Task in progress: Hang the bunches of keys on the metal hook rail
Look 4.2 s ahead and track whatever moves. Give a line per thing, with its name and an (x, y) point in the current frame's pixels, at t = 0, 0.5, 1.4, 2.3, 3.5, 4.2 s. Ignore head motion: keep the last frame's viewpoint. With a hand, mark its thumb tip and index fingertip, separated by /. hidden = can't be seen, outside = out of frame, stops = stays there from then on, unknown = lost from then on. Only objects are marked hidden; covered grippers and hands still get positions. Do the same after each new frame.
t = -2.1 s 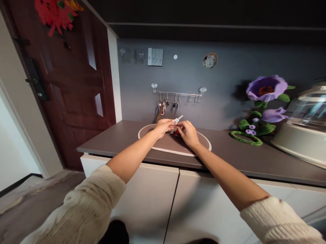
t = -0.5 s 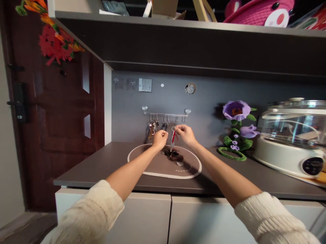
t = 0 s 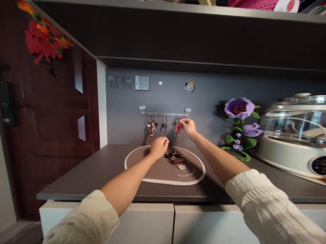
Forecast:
bunch of dark and silver keys: (170, 155) (170, 155) (170, 155) (170, 155) (167, 155) (166, 149)
left hand: (167, 141)/(169, 143) (168, 142)/(169, 145) (165, 141)/(166, 143) (165, 149)/(166, 147) (164, 149)/(165, 150) (165, 142)/(166, 142)
right hand: (179, 121)/(180, 122) (178, 120)/(178, 120) (179, 124)/(179, 123) (175, 143)/(174, 141) (174, 150)/(171, 150) (173, 148)/(170, 149)

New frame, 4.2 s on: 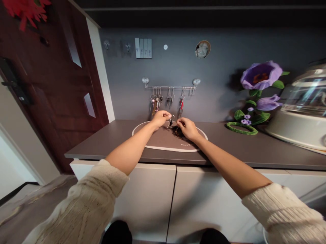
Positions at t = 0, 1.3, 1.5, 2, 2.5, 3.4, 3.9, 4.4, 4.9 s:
bunch of dark and silver keys: (171, 123) (179, 118) (179, 118) (189, 104) (187, 101) (186, 105) stops
left hand: (171, 116)/(172, 117) (178, 113)/(177, 113) (178, 113)/(178, 113) (175, 117)/(177, 120) (175, 118)/(175, 120) (174, 118)/(174, 120) (175, 119)/(175, 120) (176, 126)/(179, 125) (175, 128)/(177, 128)
right hand: (178, 122)/(176, 123) (182, 113)/(181, 114) (183, 112)/(182, 114) (191, 98)/(191, 100) (189, 93)/(189, 95) (187, 99)/(186, 101) (188, 104)/(187, 104) (185, 122)/(185, 123) (185, 124)/(184, 125)

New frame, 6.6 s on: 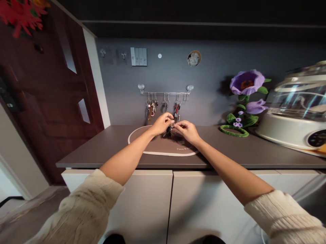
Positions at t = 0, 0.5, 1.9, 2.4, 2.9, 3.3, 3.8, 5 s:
key bunch with black fob and brown strap: (171, 129) (174, 127) hidden hidden hidden (184, 111) stops
left hand: (173, 121)/(173, 119) (171, 116)/(170, 121) (171, 123)/(171, 127) (171, 123)/(171, 127) (171, 123)/(170, 126) (170, 123)/(170, 126) stops
right hand: (175, 125)/(175, 127) (180, 120)/(179, 121) unknown

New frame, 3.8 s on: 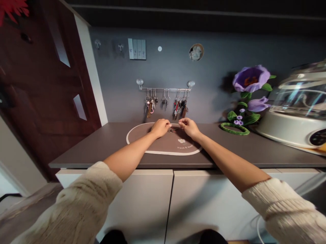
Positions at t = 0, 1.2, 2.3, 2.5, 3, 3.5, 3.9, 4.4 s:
keys with reddish-brown fob: (173, 130) (171, 127) (180, 120) (187, 114) (191, 102) (191, 102) (191, 103) (189, 105)
right hand: (179, 123)/(179, 123) (174, 126)/(173, 126) (183, 115)/(182, 117) (189, 109)/(189, 111) (193, 99)/(192, 99) (191, 99)/(190, 99) (191, 101)/(190, 100) (190, 108)/(190, 107)

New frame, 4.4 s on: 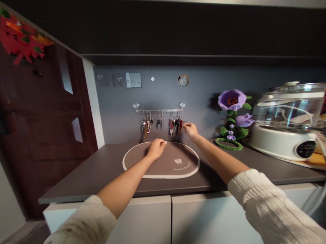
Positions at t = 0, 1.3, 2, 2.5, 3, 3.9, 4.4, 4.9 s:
key bunch with red tag: (171, 127) (171, 127) (173, 122) (175, 115) (177, 139) (168, 143) stops
bunch of dark and silver keys: (174, 125) (174, 125) (175, 121) (177, 112) (176, 140) (169, 146) (169, 146) hidden
key bunch with black fob and brown strap: (177, 127) (177, 127) (177, 121) (179, 111) (180, 143) (175, 149) stops
keys with reddish-brown fob: (181, 125) (181, 125) (180, 120) (181, 111) (178, 134) (177, 142) (176, 146) (176, 146)
key bunch with brown tag and pink-white charm: (146, 126) (146, 126) (149, 122) (148, 112) (149, 145) (151, 155) (154, 152) (155, 152)
small bunch of black-headed keys: (159, 123) (159, 123) (159, 123) (159, 123) (159, 123) (162, 120) (166, 123) (163, 146)
left hand: (166, 142)/(166, 144) (146, 136)/(135, 126) (155, 123)/(143, 119) (151, 114)/(149, 109) (154, 143)/(152, 141) (155, 164)/(160, 150) (157, 157)/(157, 149) unknown
right hand: (183, 126)/(182, 126) (176, 130)/(187, 121) (172, 121)/(183, 116) (174, 111)/(178, 107) (173, 137)/(173, 131) (160, 120)/(161, 120) (165, 122)/(165, 122) (159, 145)/(163, 147)

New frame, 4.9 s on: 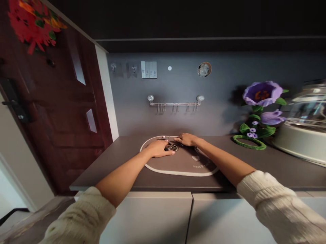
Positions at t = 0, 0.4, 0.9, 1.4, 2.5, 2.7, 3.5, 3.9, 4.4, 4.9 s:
small bunch of silver keys: hidden hidden hidden hidden (164, 150) (164, 150) (164, 147) (167, 141) (169, 142) (165, 125)
right hand: (174, 141)/(178, 142) (178, 141)/(184, 143) (193, 118)/(196, 135) (201, 131)/(204, 149) (174, 140)/(172, 138) (175, 141)/(173, 140) (175, 141)/(173, 141) (172, 141)/(171, 141) (170, 139)/(171, 140) (167, 123)/(168, 124)

